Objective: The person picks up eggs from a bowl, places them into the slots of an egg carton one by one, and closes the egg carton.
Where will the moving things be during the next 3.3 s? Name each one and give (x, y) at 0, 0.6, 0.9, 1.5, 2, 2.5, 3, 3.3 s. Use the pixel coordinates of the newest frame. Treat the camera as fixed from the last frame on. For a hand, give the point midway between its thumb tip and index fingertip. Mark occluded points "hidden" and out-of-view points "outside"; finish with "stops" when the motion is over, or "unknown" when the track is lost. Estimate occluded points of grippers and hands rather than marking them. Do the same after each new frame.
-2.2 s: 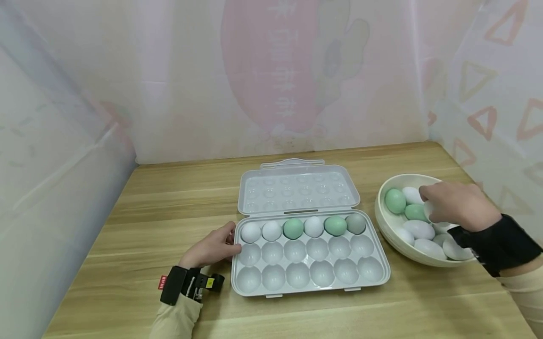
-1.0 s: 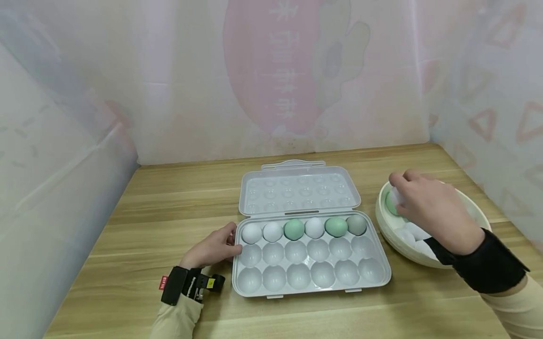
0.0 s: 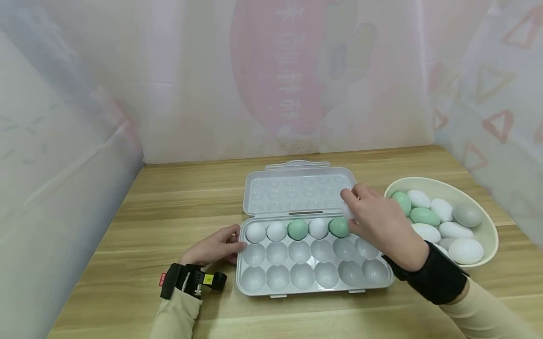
white egg: (349, 210) (311, 225) (292, 232) (261, 247) (251, 254) stops
right hand: (344, 209) (305, 224) (288, 231) (255, 246) (244, 251) (240, 251) (251, 249) unknown

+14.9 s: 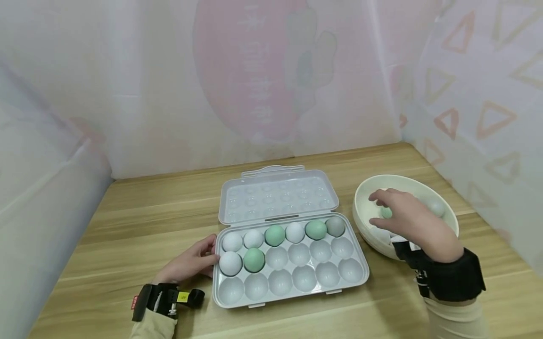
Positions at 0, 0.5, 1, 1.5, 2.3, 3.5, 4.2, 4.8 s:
white egg: (429, 242) (429, 242) (427, 242) (426, 240) (397, 228) (309, 249) (277, 258) (274, 258)
right hand: (362, 212) (401, 221) (412, 235) (411, 239) (384, 226) (301, 250) (275, 263) (270, 262)

